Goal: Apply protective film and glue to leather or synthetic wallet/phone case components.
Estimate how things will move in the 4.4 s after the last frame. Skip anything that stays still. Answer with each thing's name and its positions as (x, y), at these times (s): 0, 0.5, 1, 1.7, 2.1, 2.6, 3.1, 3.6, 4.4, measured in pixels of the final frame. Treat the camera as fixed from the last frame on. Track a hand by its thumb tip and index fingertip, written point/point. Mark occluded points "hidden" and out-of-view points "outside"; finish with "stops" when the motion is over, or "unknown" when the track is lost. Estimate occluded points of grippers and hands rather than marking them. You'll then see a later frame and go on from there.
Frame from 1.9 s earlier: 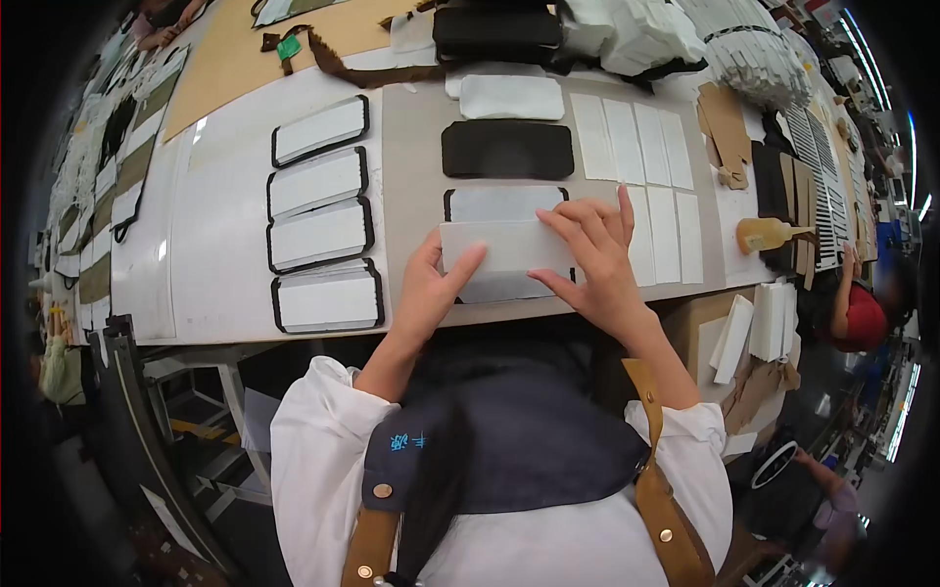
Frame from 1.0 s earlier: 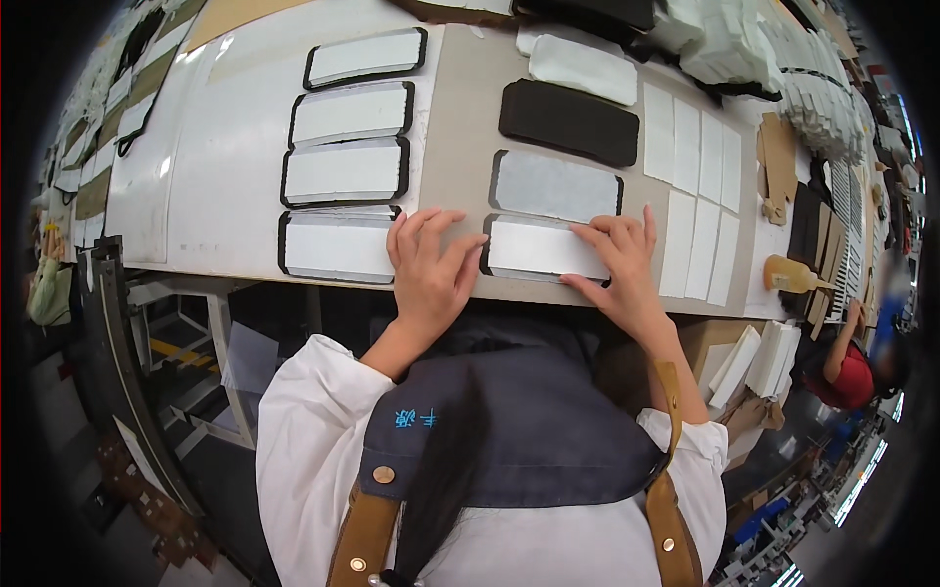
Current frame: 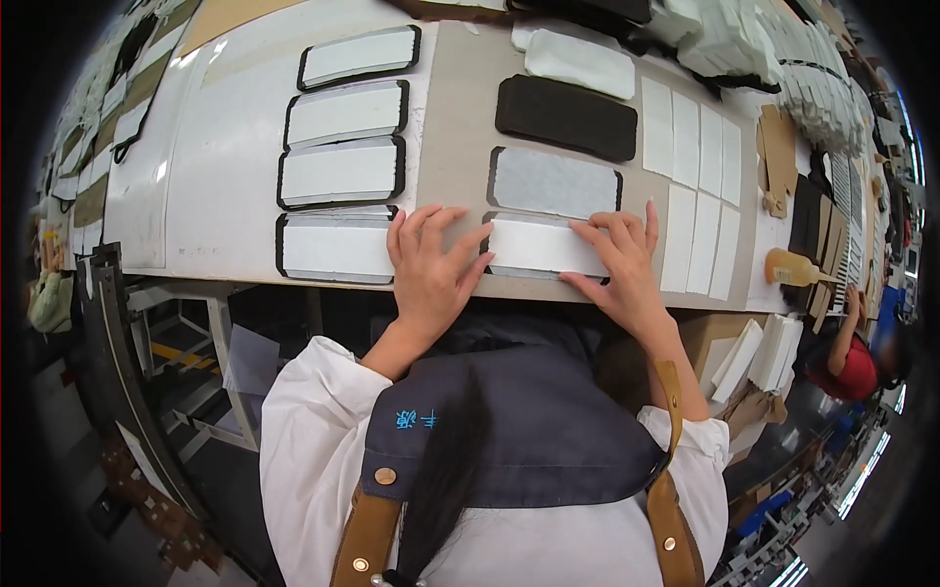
white rectangular strip: (677, 239) (677, 239) (677, 239) (677, 239) (677, 239) (677, 239) (677, 239) (660, 269) (555, 238)
left hand: (483, 254)/(486, 229) (480, 255)/(487, 233) (506, 265)/(524, 239) (501, 261)/(517, 238) (502, 262)/(518, 239) (515, 299)/(524, 232) (501, 297)/(481, 220) (558, 318)/(579, 251) (523, 236)/(524, 221)
right hand: (570, 274)/(580, 226) (573, 275)/(583, 226) (570, 279)/(580, 228) (614, 270)/(616, 249) (588, 278)/(598, 243) (511, 302)/(532, 235) (629, 282)/(669, 247) (639, 315)/(653, 299) (576, 265)/(606, 207)

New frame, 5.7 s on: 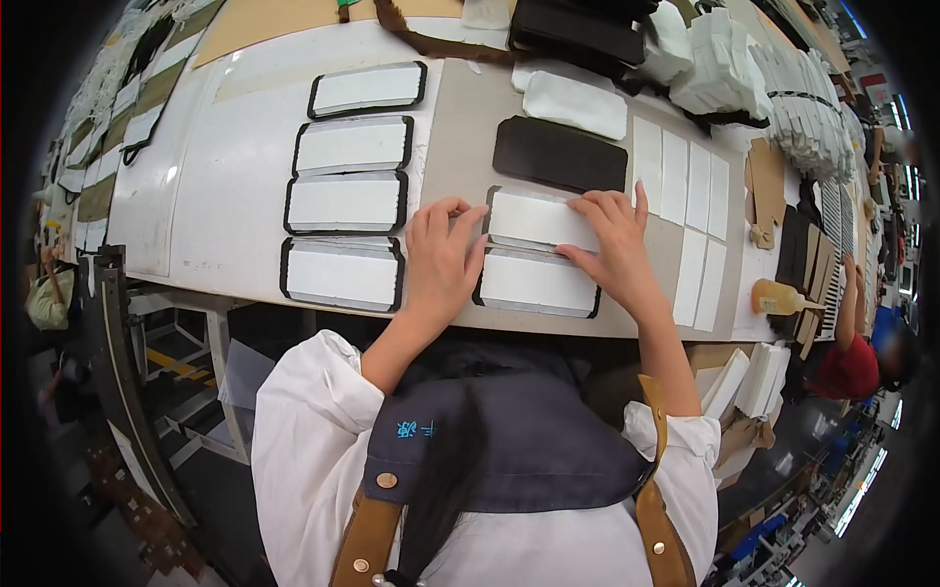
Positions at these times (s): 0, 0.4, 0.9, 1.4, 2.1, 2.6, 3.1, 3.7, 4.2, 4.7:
left hand: (479, 242)/(482, 209) (480, 242)/(484, 210) (478, 242)/(489, 209) (477, 242)/(498, 213) (473, 242)/(495, 213) (472, 242)/(494, 213) (472, 240)/(494, 211) (531, 277)/(526, 207) (486, 204)/(484, 181) (495, 189)/(486, 177)
right hand: (565, 249)/(575, 205) (566, 249)/(575, 203) (567, 249)/(575, 204) (567, 250)/(576, 203) (603, 234)/(600, 214) (602, 236)/(600, 217) (603, 241)/(605, 223) (531, 282)/(556, 217) (633, 242)/(622, 223) (641, 242)/(631, 226)

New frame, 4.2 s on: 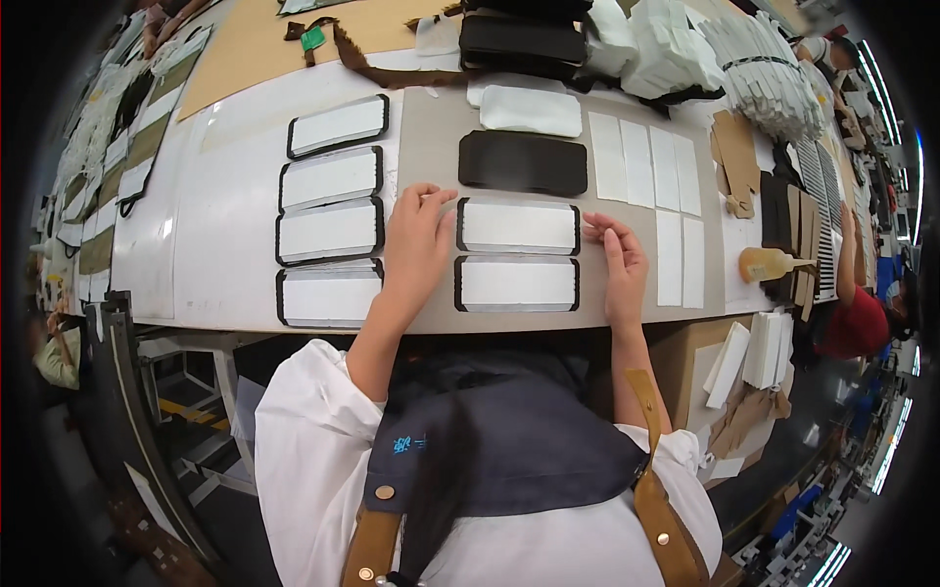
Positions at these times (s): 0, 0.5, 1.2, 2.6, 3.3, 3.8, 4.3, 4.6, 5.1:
white rectangular strip: (517, 283) (517, 283) (517, 283) (323, 235) stops
white rectangular strip: (519, 226) (518, 228) (404, 218) (350, 294) (331, 297) stops
black panel with gray lining: (517, 285) (517, 285) (518, 284) (323, 237) stops
black panel with gray lining: (519, 227) (518, 229) (404, 220) (349, 295) (331, 298) stops
black leather piece: (523, 163) (523, 163) (523, 163) (523, 163) (518, 163) (516, 218) stops
left hand: (458, 217)/(454, 197) (465, 202)/(455, 192) (352, 215)/(338, 184) (290, 282)/(278, 264) (447, 277)/(457, 261) (499, 283)/(497, 235) stops
right hand: (604, 231)/(591, 216) (612, 231)/(601, 217) (569, 260)/(576, 252) (414, 218)/(412, 196) (532, 181)/(531, 180) (521, 239)/(523, 236) (515, 184)/(524, 171) (486, 152)/(489, 142) (478, 150)/(484, 136)

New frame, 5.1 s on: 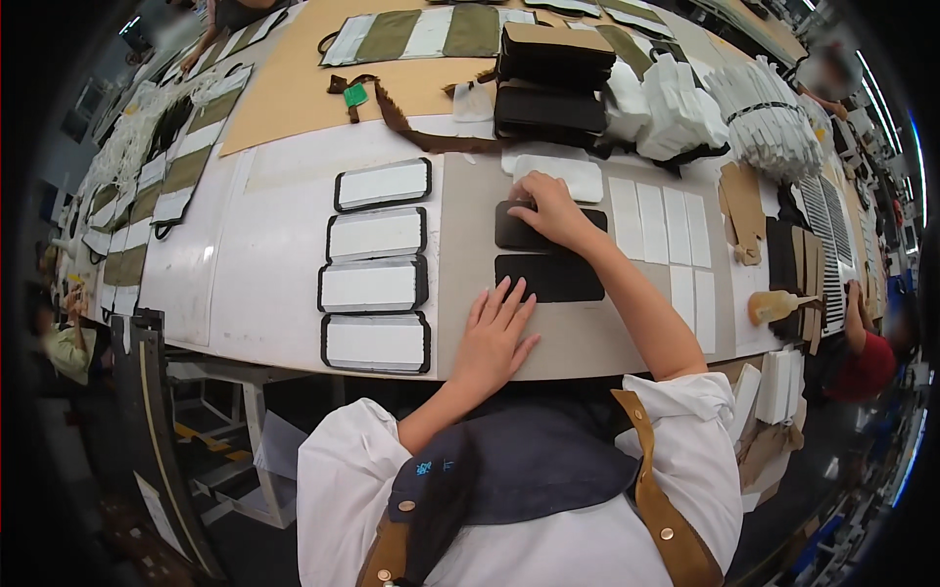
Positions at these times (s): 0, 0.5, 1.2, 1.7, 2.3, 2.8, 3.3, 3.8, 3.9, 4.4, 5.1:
black leather piece: (546, 226) (546, 226) (546, 226) (547, 224) (556, 256) (537, 334) (549, 330) stops
left hand: (534, 337)/(532, 297) (535, 338)/(533, 297) (536, 335)/(533, 296) (535, 335)/(532, 297) (535, 331)/(510, 282) (500, 333)/(484, 339) (501, 332)/(485, 337) (514, 331)/(503, 287) (523, 336)/(515, 285) stops
right hand: (512, 213)/(516, 200) (512, 206)/(518, 196) (520, 218)/(528, 213) (521, 215)/(526, 214) (556, 247)/(553, 241) (580, 339)/(591, 332) (598, 315)/(610, 321) (600, 281)/(612, 276) (598, 271)/(608, 270) (598, 273)/(607, 266) (585, 265)/(586, 249)

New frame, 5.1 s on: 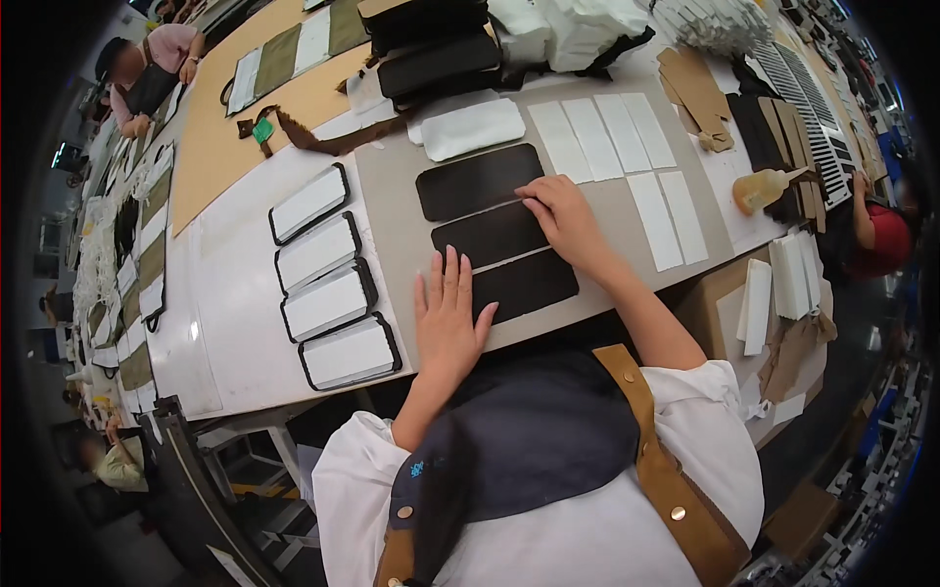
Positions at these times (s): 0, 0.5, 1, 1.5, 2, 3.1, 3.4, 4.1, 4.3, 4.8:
yellow glue squeeze bottle: (761, 189) (761, 189) (760, 185) (735, 162) (688, 156) (648, 188) (651, 189) (625, 218) stops
left hand: (491, 303)/(462, 256) (487, 304)/(460, 256) (484, 304)/(465, 257) (490, 307)/(465, 261) (469, 306)/(464, 280) (465, 304)/(470, 288) (467, 303)/(470, 287) (467, 302)/(466, 283) stops
right hand: (529, 208)/(525, 190) (534, 269)/(548, 213) (754, 199)/(743, 171) (758, 172)/(758, 156) (694, 158)/(722, 120) (673, 176)/(677, 152) (689, 184)/(683, 165) (626, 218)/(661, 195) (627, 217)/(661, 194) (620, 221)/(658, 197)

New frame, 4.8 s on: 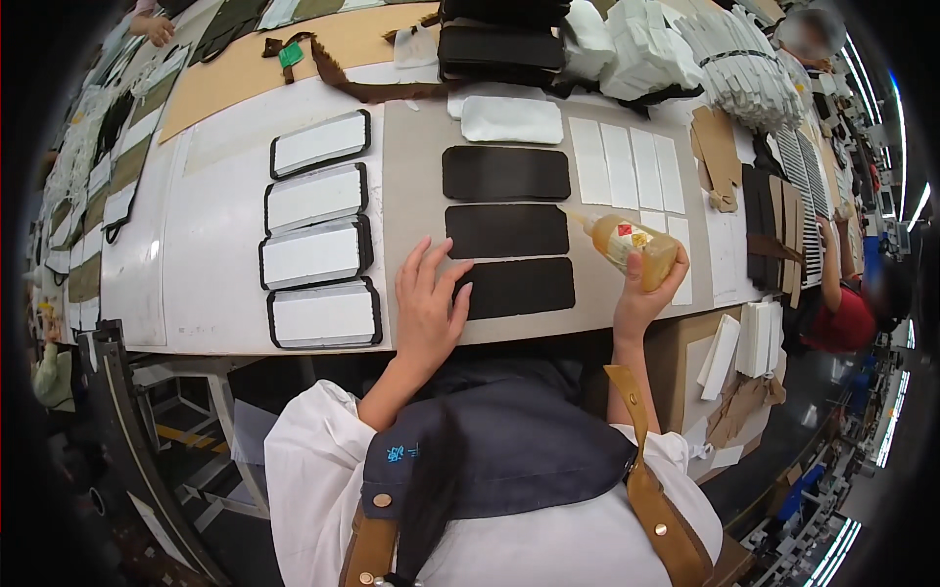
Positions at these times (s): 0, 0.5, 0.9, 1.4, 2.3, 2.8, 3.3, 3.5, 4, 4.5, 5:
yellow glue squeeze bottle: (633, 248) (624, 251) (598, 250) (548, 246) (542, 172) (537, 194) (653, 177) (652, 182) (643, 183) (655, 228) (651, 212)
left hand: (464, 288)/(467, 266) (465, 288)/(468, 266) (464, 288)/(467, 266) (466, 287)/(470, 264) (445, 291)/(458, 281) (444, 292)/(458, 283) (435, 296)/(454, 286) stops
right hand: (630, 249)/(667, 237) (616, 255)/(661, 236) (582, 258)/(635, 232) (527, 262)/(585, 221) (550, 175)/(563, 128) (542, 200)/(546, 146) (693, 177)/(659, 154) (677, 183)/(671, 159) (661, 179)/(665, 156) (680, 224)/(672, 204) (672, 213)/(679, 191)

